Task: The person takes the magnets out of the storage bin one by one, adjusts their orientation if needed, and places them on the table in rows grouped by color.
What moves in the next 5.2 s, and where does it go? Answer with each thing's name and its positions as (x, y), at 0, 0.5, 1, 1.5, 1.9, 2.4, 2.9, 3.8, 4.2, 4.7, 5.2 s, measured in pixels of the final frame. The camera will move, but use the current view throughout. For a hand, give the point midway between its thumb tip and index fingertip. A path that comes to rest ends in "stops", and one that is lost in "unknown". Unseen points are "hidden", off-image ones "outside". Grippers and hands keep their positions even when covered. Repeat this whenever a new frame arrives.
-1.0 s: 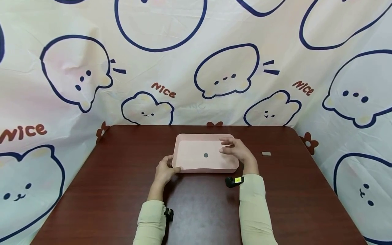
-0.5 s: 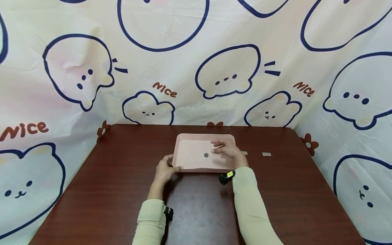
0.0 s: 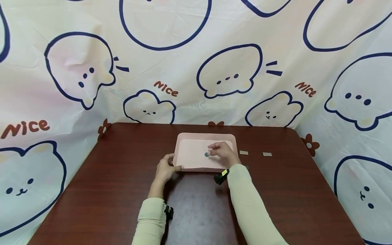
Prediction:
small round gray magnet: (206, 154) (206, 154) (207, 154) (207, 155) (206, 156) (205, 153) (206, 155) (221, 158) (232, 160) (245, 163) (259, 163)
right hand: (204, 150) (203, 154) (202, 155) (203, 156) (203, 158) (202, 154) (204, 156) (218, 159) (229, 161) (243, 164) (257, 165)

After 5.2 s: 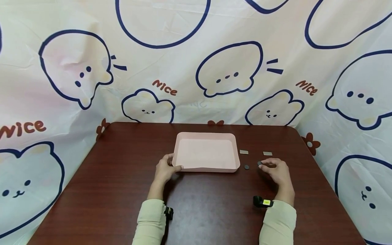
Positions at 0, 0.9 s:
small round gray magnet: (259, 163) (272, 168)
right hand: (257, 164) (269, 170)

